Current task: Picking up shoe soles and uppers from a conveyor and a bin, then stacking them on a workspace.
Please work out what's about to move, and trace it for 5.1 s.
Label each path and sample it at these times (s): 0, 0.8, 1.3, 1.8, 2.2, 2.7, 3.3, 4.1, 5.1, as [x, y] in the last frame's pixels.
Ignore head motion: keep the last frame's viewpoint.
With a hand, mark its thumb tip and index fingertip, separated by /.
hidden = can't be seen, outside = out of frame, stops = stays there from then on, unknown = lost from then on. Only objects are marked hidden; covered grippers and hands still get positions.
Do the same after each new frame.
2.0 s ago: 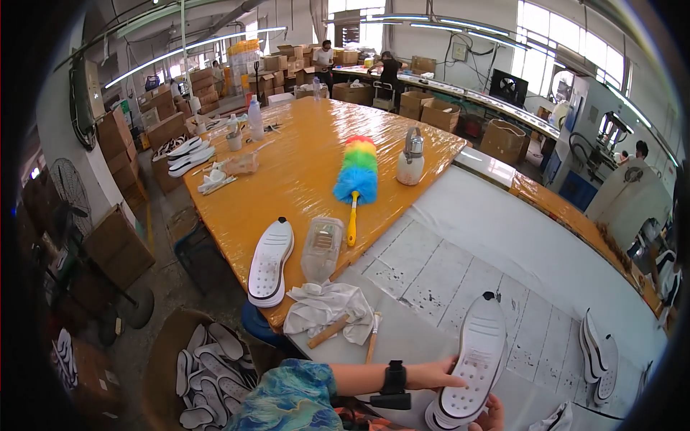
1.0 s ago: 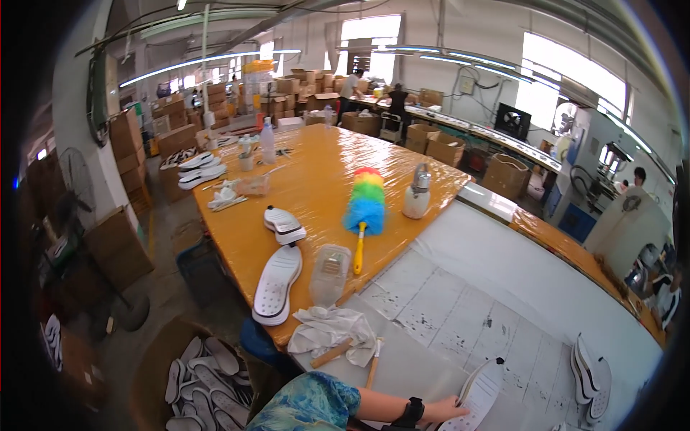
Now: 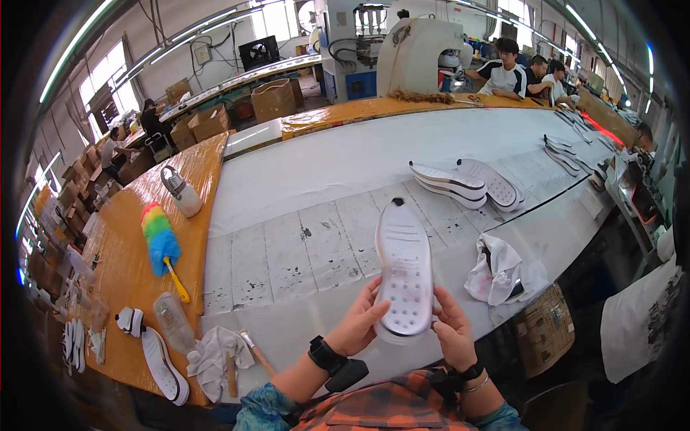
white shoe sole with black tread: [404, 269] [393, 322] [401, 332] [395, 328] [398, 305] [609, 338] hidden hidden hidden
left hand: [383, 299]/[391, 279] [355, 342]/[369, 312] [359, 341]/[363, 321] [346, 344]/[351, 325] [350, 333]/[354, 310] [386, 328]/[386, 300] [378, 329]/[372, 299] unknown
right hand: [435, 327]/[438, 288] [467, 300]/[467, 272] [471, 295]/[465, 289] [446, 300]/[444, 300] [431, 330]/[424, 312] [583, 346]/[582, 332] [459, 279]/[455, 273] [453, 283]/[452, 280] [455, 282]/[454, 279]

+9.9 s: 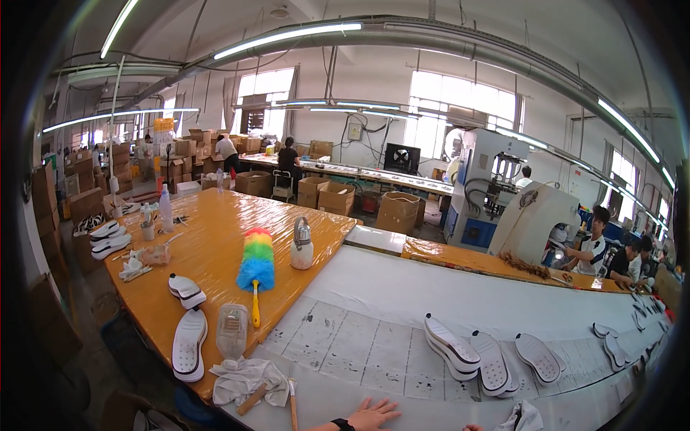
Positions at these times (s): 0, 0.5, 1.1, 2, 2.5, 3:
right hand: [467, 430]/[467, 428] [469, 430]/[468, 429] outside/[509, 429] unknown

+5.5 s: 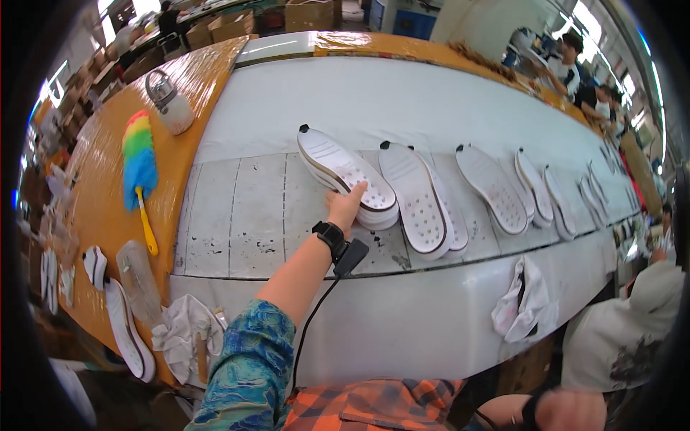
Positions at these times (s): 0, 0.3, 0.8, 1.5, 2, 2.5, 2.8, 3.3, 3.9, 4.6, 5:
white shoe sole with brown stripe: [345, 168] [353, 165] [360, 172] [402, 195] [434, 295] [439, 292] [440, 293] [452, 310] [475, 335] stops
white shoe sole with brown stripe: [356, 207] [369, 206] [399, 211] [388, 238] [378, 265] stops
white shoe sole with brown stripe: [414, 199] [425, 196] [441, 191] [406, 258] [402, 378] [409, 377] [409, 377] [409, 377] [432, 402] [430, 401] [412, 394]
white shoe sole with brown stripe: [448, 210] [448, 210] [437, 233] [483, 266] stops
left hand: [365, 184]/[344, 192] [375, 192]/[359, 185] [366, 206]/[366, 188] [385, 313]/[388, 266] [388, 353]/[397, 314] [391, 354]/[397, 313] [396, 354]/[402, 314] [408, 358]/[418, 319] [455, 402]/[488, 396] [453, 404]/[489, 391] [463, 390]/[490, 375]

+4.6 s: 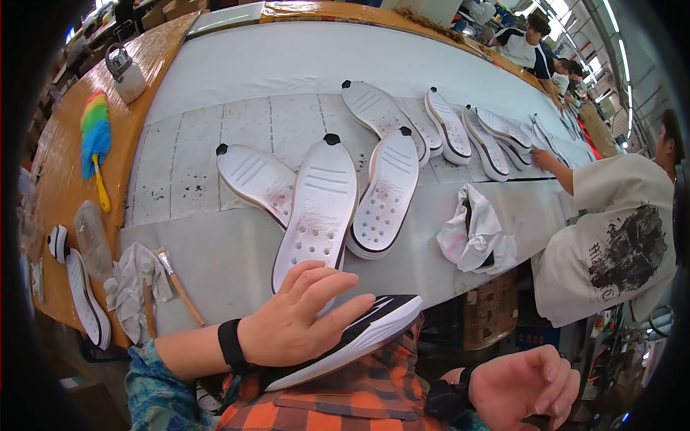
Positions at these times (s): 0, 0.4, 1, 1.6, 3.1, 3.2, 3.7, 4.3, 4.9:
white shoe sole with brown stripe: [319, 213] [319, 213] [319, 213] [319, 213] [339, 236] [333, 234] [383, 222] [286, 219] [287, 235]
white shoe sole with brown stripe: [347, 343] [334, 338] [347, 329] [469, 245] [401, 241] [392, 244] [440, 234] [349, 222] [372, 227]
white shoe sole with brown stripe: [386, 192] [386, 192] [386, 192] [386, 192] [371, 242] [365, 242] [413, 229] [319, 218] [424, 267]
left hand: [333, 322]/[366, 301] [333, 298]/[357, 275] outside [200, 223]/[205, 214] [329, 274]/[320, 243] [335, 271]/[328, 243] [376, 284]/[375, 219] [263, 198]/[304, 197] [281, 222]/[307, 208]
right hand: outside/[556, 429] [360, 348]/[353, 316] [386, 335]/[373, 314] [485, 258]/[479, 246] [434, 300]/[423, 259] [423, 300]/[408, 260] [446, 274]/[424, 255] [424, 294]/[413, 242] [422, 332]/[406, 265]

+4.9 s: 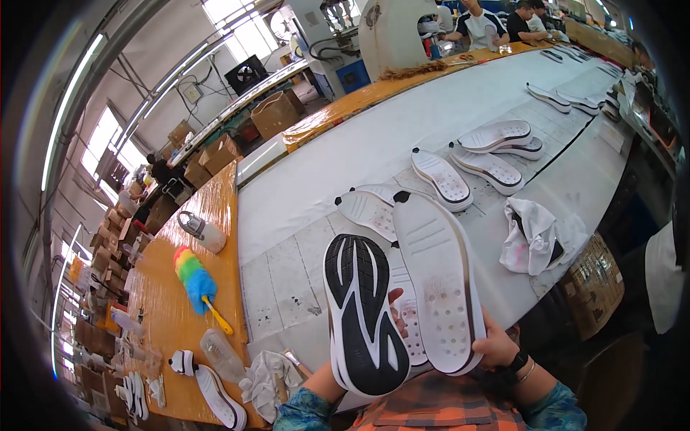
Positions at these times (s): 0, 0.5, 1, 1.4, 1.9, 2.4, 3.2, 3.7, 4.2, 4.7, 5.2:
white shoe sole with brown stripe: [363, 314] [367, 311] [381, 287] [429, 340] [439, 344] [436, 308] hidden hidden hidden hidden hidden
white shoe sole with brown stripe: [403, 307] [403, 307] [403, 307] [403, 307] [403, 307] [403, 307] [403, 307] [425, 297] [443, 299] [459, 275] [453, 261]
white shoe sole with brown stripe: [437, 282] [458, 297] [640, 277] hidden hidden hidden hidden hidden hidden hidden hidden
white shoe sole with brown stripe: [474, 296] [505, 328] [611, 301] hidden hidden hidden hidden hidden hidden hidden hidden
white shoe sole with brown stripe: [372, 213] [372, 213] [372, 213] [372, 213] [372, 213] [372, 213] [358, 229] [377, 272] [423, 279] [439, 297] [469, 306]
left hand: [356, 307]/[372, 292] [368, 301]/[397, 288] [360, 317]/[356, 282] [404, 360]/[416, 324] [408, 361]/[424, 330] [413, 322]/[419, 294] [362, 250]/[359, 252] [371, 308]/[382, 294] [413, 312]/[406, 285] [424, 322]/[419, 278] [435, 330]/[439, 290]
right hand: [472, 347]/[457, 302] [480, 353]/[469, 307] [610, 330]/[621, 302] [515, 317]/[508, 297] [492, 314]/[495, 322] [486, 300]/[468, 298] [632, 306]/[621, 255] [449, 320]/[448, 300] [450, 316]/[446, 295] [498, 279]/[495, 262] [489, 260]/[498, 269]

